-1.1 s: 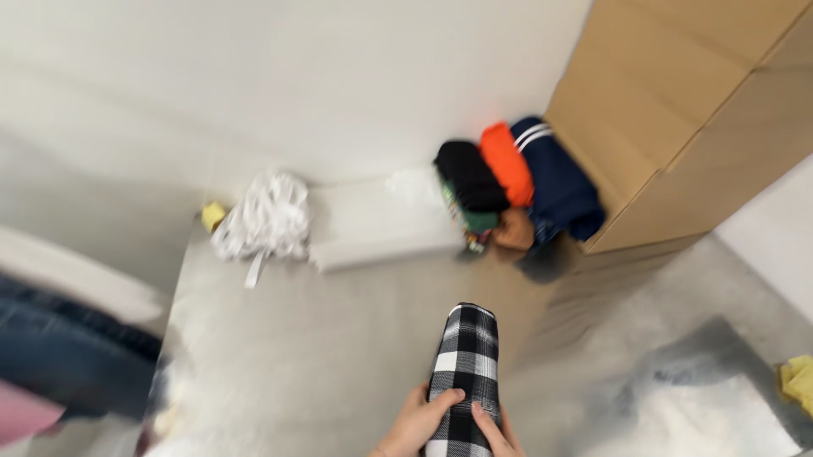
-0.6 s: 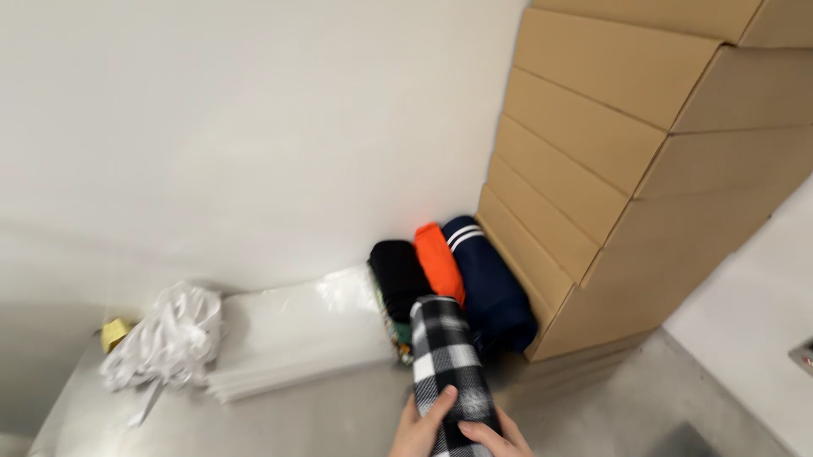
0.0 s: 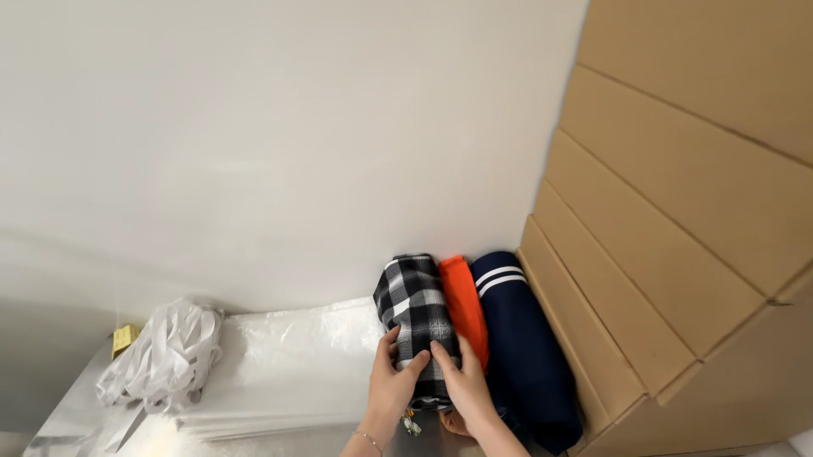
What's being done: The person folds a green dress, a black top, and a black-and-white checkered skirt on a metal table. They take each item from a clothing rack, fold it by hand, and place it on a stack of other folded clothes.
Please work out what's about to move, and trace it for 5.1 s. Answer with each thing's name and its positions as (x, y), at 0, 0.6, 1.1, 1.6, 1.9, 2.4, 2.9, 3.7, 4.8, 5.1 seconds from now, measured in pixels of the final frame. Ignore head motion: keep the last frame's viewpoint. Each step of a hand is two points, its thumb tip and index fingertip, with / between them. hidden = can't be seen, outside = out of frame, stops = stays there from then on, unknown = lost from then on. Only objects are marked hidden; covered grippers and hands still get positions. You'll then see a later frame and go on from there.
rolled black-and-white checkered skirt: (417, 324) (415, 338) (423, 340) stops
left hand: (425, 351)/(402, 328) (410, 387)/(401, 354) outside/(329, 421) outside unknown
right hand: (435, 341)/(439, 327) (397, 300)/(398, 278) (459, 452)/(442, 439) outside outside unknown

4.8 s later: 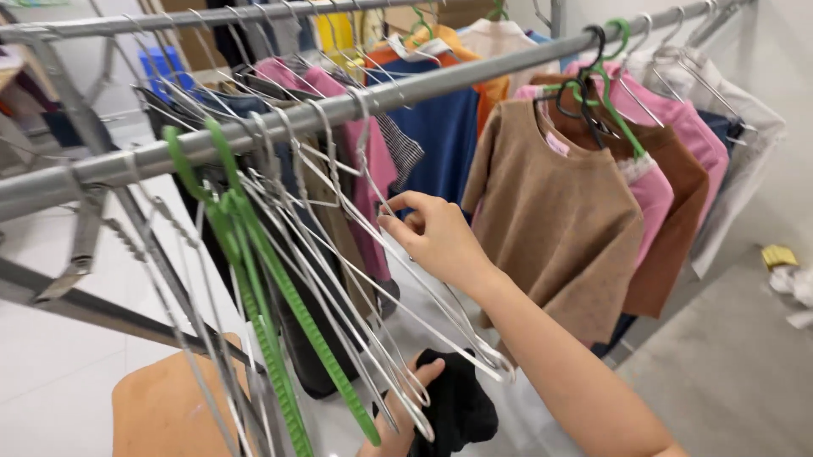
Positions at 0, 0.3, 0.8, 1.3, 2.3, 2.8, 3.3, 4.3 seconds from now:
black graphic T-shirt: (451, 404) (472, 421) outside outside outside outside outside outside
left hand: (445, 359)/(441, 367) (458, 378)/(458, 378) outside/(614, 452) outside outside outside outside outside
right hand: (385, 221)/(390, 223) (533, 333)/(537, 352) outside/(628, 446) outside unknown

